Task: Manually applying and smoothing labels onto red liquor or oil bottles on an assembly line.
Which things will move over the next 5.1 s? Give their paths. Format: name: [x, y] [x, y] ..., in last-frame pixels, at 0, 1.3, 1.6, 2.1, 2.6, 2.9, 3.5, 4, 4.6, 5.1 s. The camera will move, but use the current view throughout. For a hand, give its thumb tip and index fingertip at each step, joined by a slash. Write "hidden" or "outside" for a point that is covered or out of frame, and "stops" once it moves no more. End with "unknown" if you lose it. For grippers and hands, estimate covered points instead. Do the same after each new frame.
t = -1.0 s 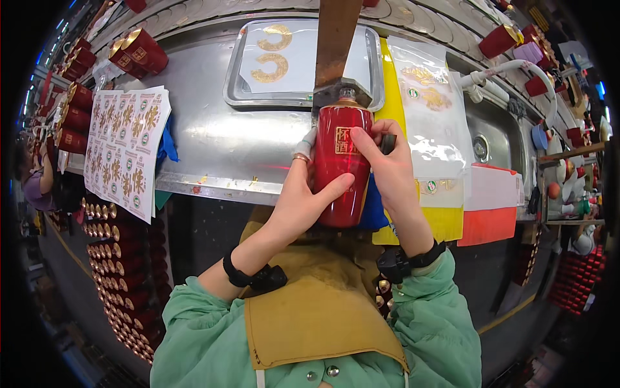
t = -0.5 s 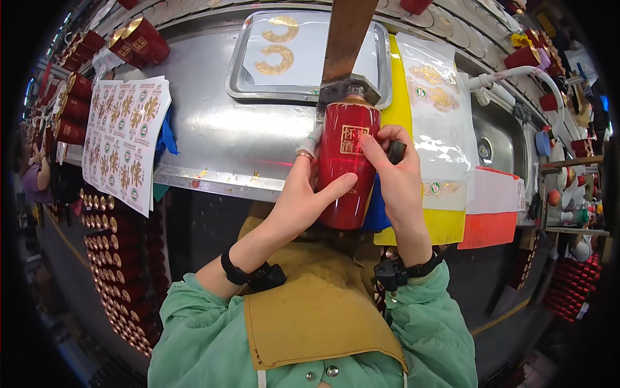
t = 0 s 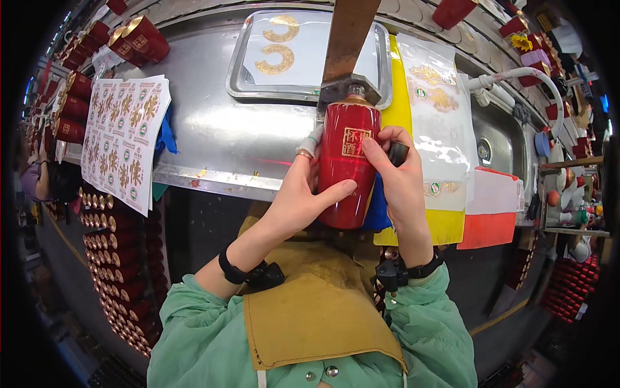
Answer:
small dark squeegee: [397, 153] [395, 181] [361, 225] [361, 224] [360, 225] [359, 225] [403, 171] [390, 144] [389, 144] [386, 129]
left hand: [355, 185]/[329, 132] [343, 169]/[331, 128] [351, 180]/[330, 130] [350, 179]/[331, 130] [349, 179]/[331, 129] [349, 178]/[332, 129] [356, 188]/[328, 129] stops
right hand: [364, 140]/[377, 137] [396, 168]/[395, 150] [365, 214]/[365, 199] [365, 212]/[366, 196] [364, 210]/[367, 198] [364, 210]/[367, 198] [402, 151]/[401, 141] [347, 148]/[376, 136] [362, 142]/[376, 132] [388, 143]/[383, 110]

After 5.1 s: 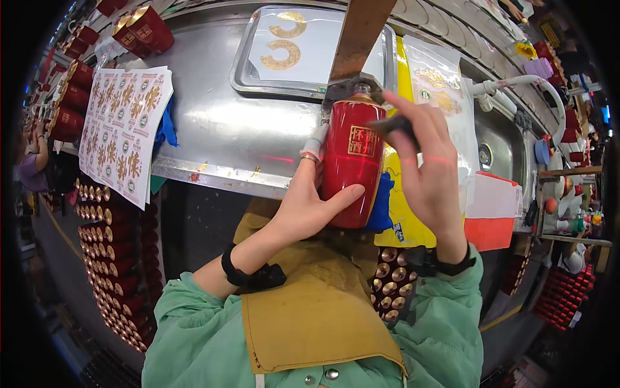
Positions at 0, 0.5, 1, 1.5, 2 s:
small dark squeegee: [392, 129] [349, 211] [361, 175] [371, 140] [343, 82]
left hand: [361, 191]/[331, 130] [317, 154]/[330, 125] [267, 138]/[316, 128] [261, 131]/[311, 120] [255, 132]/[304, 119]
right hand: [394, 143]/[391, 110] [360, 216]/[344, 215] [331, 201]/[330, 191] [380, 150]/[377, 135] [369, 102]/[370, 94]

